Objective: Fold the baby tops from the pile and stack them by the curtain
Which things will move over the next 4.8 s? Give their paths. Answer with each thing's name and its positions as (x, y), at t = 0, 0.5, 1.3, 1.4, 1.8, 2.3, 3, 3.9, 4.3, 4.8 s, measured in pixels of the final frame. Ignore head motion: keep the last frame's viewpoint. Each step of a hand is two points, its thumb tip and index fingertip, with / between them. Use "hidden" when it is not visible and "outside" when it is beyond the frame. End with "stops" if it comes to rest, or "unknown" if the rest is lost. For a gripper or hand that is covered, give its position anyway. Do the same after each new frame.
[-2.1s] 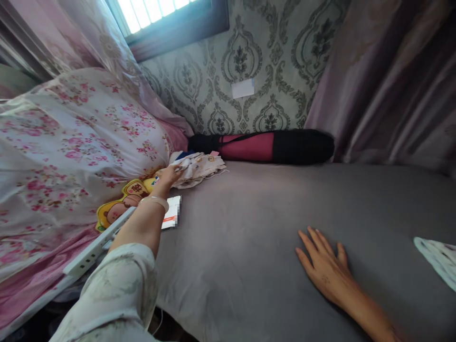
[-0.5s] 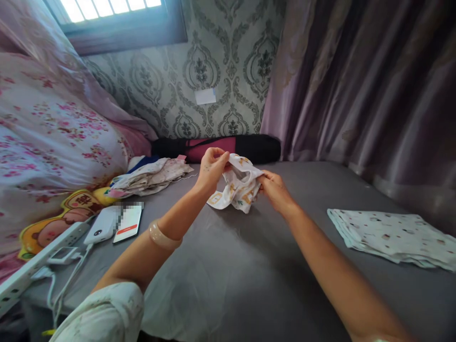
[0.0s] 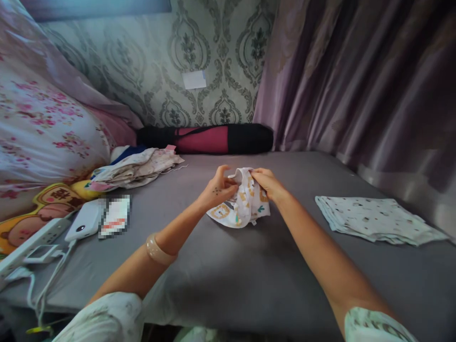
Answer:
white lion-print baby top: (241, 201) (249, 212) (253, 211) (255, 213) (259, 221) (257, 217) (197, 178) (233, 191) (232, 143) (230, 153)
left hand: (239, 188)/(234, 171) (264, 203)/(261, 205) (243, 193)/(250, 186) (246, 195)/(253, 187) (267, 197)/(277, 198) (256, 191)/(260, 193) (159, 131)/(166, 134) (198, 144)/(197, 146) (195, 114)/(193, 116) (199, 117)/(199, 120)
right hand: (245, 173)/(248, 176) (262, 182)/(261, 179) (280, 211)/(277, 210) (283, 219)/(279, 217) (283, 248)/(277, 242) (285, 238)/(279, 232) (229, 165)/(232, 167) (267, 146)/(264, 148) (267, 119)/(265, 122) (272, 114)/(270, 118)

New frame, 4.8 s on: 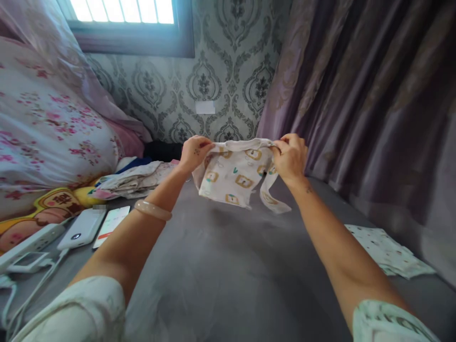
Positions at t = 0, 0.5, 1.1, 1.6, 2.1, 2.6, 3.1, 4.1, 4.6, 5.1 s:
white lion-print baby top: (234, 174) (239, 180) (241, 230) (231, 241) (230, 225) (231, 220) (231, 220) (234, 215) (231, 217) (230, 217)
left hand: (210, 142)/(210, 144) (209, 146)/(210, 148) (201, 156)/(200, 158) (210, 196)/(211, 197) (211, 189)/(212, 189) (214, 189)/(214, 191) (219, 190)/(218, 187) (258, 204)/(260, 199) stops
right hand: (272, 146)/(270, 148) (267, 150)/(270, 156) (272, 163)/(274, 171) (252, 202)/(254, 206) (250, 196)/(253, 196) (246, 193)/(247, 193) (247, 192)/(248, 190) (296, 206)/(289, 203) (307, 210)/(307, 208) (307, 209)/(308, 208)

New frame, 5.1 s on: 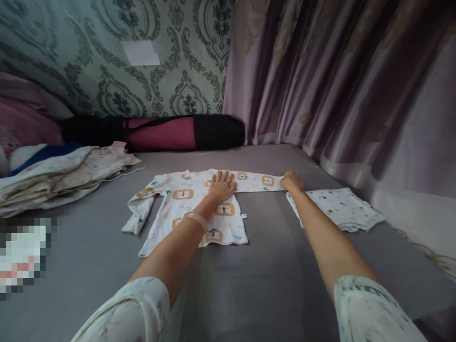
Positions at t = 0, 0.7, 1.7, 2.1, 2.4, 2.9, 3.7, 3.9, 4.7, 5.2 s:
left hand: (235, 184)/(233, 175) (235, 185)/(232, 175) (204, 220)/(203, 203) (199, 231)/(197, 209) (138, 203)/(147, 199) (139, 214)/(134, 219) (100, 191)/(98, 190) (93, 183)/(93, 183) (125, 181)/(124, 175) (149, 186)/(151, 178)
right hand: (283, 179)/(284, 177) (239, 178)/(241, 173) (205, 183)/(209, 173) (203, 179)/(209, 171) (201, 179)/(206, 170) (172, 180)/(172, 175) (167, 182)/(170, 174) (167, 182)/(170, 174) (163, 184)/(167, 175) (168, 184)/(167, 175)

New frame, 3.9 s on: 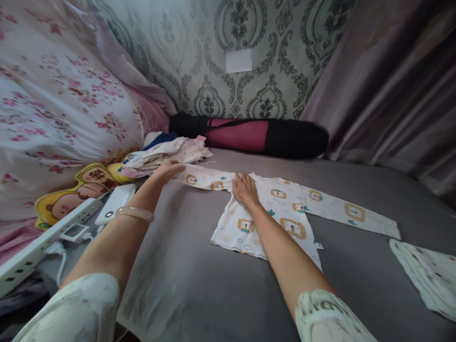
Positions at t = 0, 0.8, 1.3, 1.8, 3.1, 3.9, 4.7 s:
left hand: (185, 168)/(184, 168) (203, 171)/(203, 166) (218, 181)/(219, 173) (199, 175)/(197, 168) (222, 237)/(212, 239) (263, 219)/(261, 208) (252, 251)/(246, 219)
right hand: (234, 181)/(236, 174) (231, 182)/(234, 174) (235, 183)/(234, 174) (234, 183)/(235, 174) (311, 265)/(323, 278) (269, 213)/(270, 202) (274, 271)/(267, 244)

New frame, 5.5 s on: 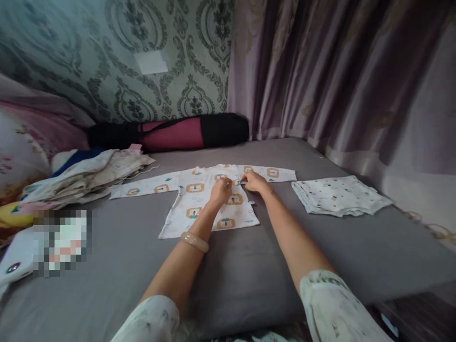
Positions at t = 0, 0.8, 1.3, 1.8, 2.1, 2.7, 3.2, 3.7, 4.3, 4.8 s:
left hand: (229, 185)/(233, 184) (247, 196)/(242, 182) (238, 176)/(237, 170) (241, 176)/(239, 170) (242, 178)/(239, 169) (244, 178)/(239, 169) (247, 184)/(241, 167) (245, 180)/(237, 165) (198, 165)/(201, 170) (203, 168)/(201, 171)
right hand: (248, 185)/(242, 180) (250, 177)/(244, 178) (252, 179)/(243, 179) (280, 173)/(286, 168) (280, 176)/(287, 171) (276, 159)/(277, 154) (271, 150)/(276, 150) (261, 148)/(264, 147) (231, 148)/(234, 148) (217, 171)/(214, 167)

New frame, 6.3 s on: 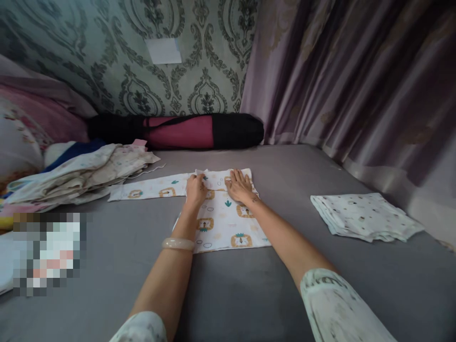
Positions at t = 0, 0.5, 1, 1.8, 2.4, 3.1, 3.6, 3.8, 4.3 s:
left hand: (201, 184)/(204, 176) (202, 184)/(199, 182) (221, 181)/(218, 173) (219, 184)/(208, 176) (218, 184)/(204, 176) (220, 189)/(209, 179) (220, 222)/(215, 205) (218, 235)/(214, 214) (206, 285)/(213, 252)
right hand: (227, 181)/(231, 172) (227, 181)/(240, 172) (225, 183)/(223, 173) (233, 180)/(241, 172) (237, 181)/(245, 172) (244, 192)/(241, 181) (240, 221)/(235, 204) (245, 235)/(236, 216) (266, 294)/(246, 262)

